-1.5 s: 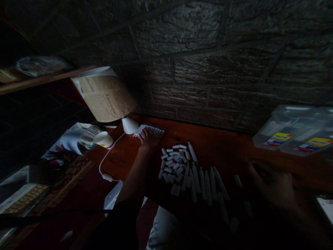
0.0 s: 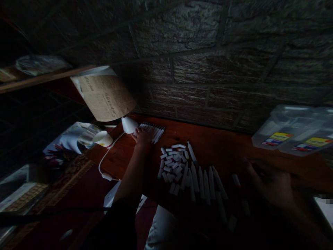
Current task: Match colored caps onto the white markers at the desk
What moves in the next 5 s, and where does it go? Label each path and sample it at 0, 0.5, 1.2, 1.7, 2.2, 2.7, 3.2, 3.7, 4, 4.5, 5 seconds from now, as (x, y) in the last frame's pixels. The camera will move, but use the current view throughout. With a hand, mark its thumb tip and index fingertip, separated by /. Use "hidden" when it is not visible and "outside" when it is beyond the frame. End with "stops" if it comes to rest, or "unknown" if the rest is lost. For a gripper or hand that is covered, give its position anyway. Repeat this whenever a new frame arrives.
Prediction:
white marker: (191, 152) (191, 152) (191, 152) (191, 152) (195, 156) (199, 147) (162, 135) stops
left hand: (153, 128)/(141, 127) (153, 127)/(141, 126) (161, 132)/(151, 127) (164, 130)/(157, 124) (192, 152)/(199, 156) (195, 147)/(200, 147) (164, 134)/(163, 135) (162, 135)/(160, 135) (161, 136)/(162, 134) (160, 137)/(159, 136) (162, 136)/(159, 136)

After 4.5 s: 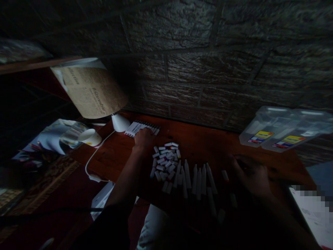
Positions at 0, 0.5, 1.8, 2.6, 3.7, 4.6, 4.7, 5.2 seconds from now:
white marker: (212, 178) (212, 178) (213, 172) (213, 155) (208, 160) (161, 135) stops
left hand: (153, 136)/(152, 135) (155, 134)/(152, 134) (173, 133)/(171, 136) (198, 155)/(200, 151) (204, 156)/(203, 161) (164, 132)/(161, 134) (163, 133)/(159, 134) (161, 134)/(157, 135)
right hand: (230, 158)/(229, 162) (230, 158)/(229, 162) (212, 171)/(211, 163) (215, 158)/(213, 153) (213, 167)/(207, 159) (218, 163)/(214, 153) (218, 163)/(214, 154) (219, 162)/(215, 155)

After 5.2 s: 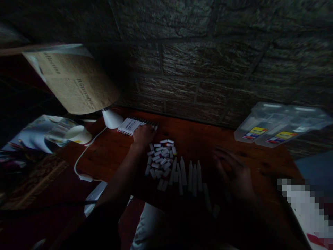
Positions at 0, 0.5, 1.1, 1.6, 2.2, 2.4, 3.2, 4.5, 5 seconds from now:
pile of marker caps: (161, 160) (161, 160) (161, 160) (163, 164) (170, 165) (172, 166) (179, 160) (191, 165) (192, 164)
left hand: (156, 131)/(152, 132) (156, 129)/(155, 128) (171, 133)/(175, 129) (167, 160)/(174, 145) (182, 157)/(188, 146) (178, 157)/(186, 143) (176, 179)/(186, 158) (174, 192)/(186, 165) (182, 192)/(193, 165)
right hand: (215, 159)/(211, 152) (216, 158)/(212, 154) (218, 156)/(213, 152) (218, 155)/(212, 152) (222, 155)/(216, 153) stops

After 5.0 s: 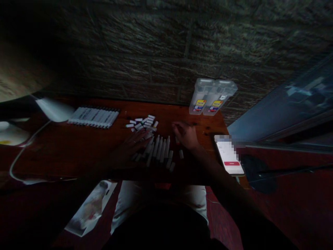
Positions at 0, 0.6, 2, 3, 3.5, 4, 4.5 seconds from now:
white marker: (150, 155) (150, 155) (150, 155) (147, 158) (143, 113) (139, 92) (122, 105)
pile of marker caps: (143, 134) (144, 132) (142, 131) (136, 132) stops
left hand: (145, 163)/(152, 139) (148, 154)/(151, 131) (140, 141)/(145, 133) (142, 167)/(142, 162) (141, 120)/(146, 119) (141, 97)/(141, 95) (123, 107)/(125, 103)
right hand: (173, 126)/(170, 125) (173, 125)/(171, 125) (155, 143)/(151, 141) (167, 130)/(168, 131) (170, 126)/(170, 129) (173, 125)/(172, 128) (172, 127)/(174, 128)

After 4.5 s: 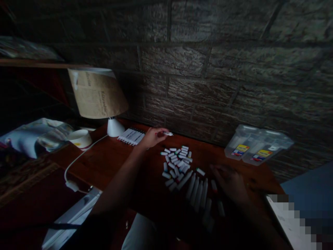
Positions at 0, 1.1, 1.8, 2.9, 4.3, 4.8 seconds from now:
white marker: (168, 133) (162, 141) (154, 144) stops
white marker: (185, 181) (185, 181) (185, 181) (185, 181) (189, 186) (191, 188)
left hand: (167, 135)/(169, 132) (164, 137)/(161, 136) (158, 144)/(158, 140) (157, 141)/(155, 141) (186, 147)/(189, 146) (182, 144)/(185, 143)
right hand: (213, 166)/(211, 168) (215, 166)/(214, 168) (216, 165)/(214, 167) (215, 166)/(213, 168) (195, 185)/(188, 181) (196, 188)/(191, 184)

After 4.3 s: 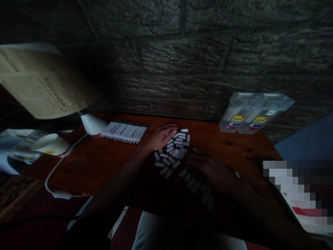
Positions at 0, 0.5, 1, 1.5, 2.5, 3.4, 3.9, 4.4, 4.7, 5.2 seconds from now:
white marker: (185, 171) (187, 172) (188, 174) (189, 175) (222, 142) (158, 132) (148, 135) (144, 137) stops
pile of marker caps: (172, 152) (172, 152) (173, 154) (173, 154) (190, 159) stops
left hand: (175, 132)/(180, 130) (171, 130)/(175, 127) (178, 135)/(183, 133) (185, 135)/(190, 132) (203, 130)/(207, 136) (159, 129)/(156, 131) (149, 132)/(145, 133) (146, 130)/(144, 131) unknown
right hand: (191, 170)/(183, 166) (192, 173)/(186, 170) (192, 174)/(189, 174) (192, 175)/(186, 175) (227, 136)/(221, 139) (210, 142)/(207, 143) (208, 146)/(206, 150) (208, 146)/(207, 152) (209, 146)/(207, 152) (211, 146)/(208, 152)

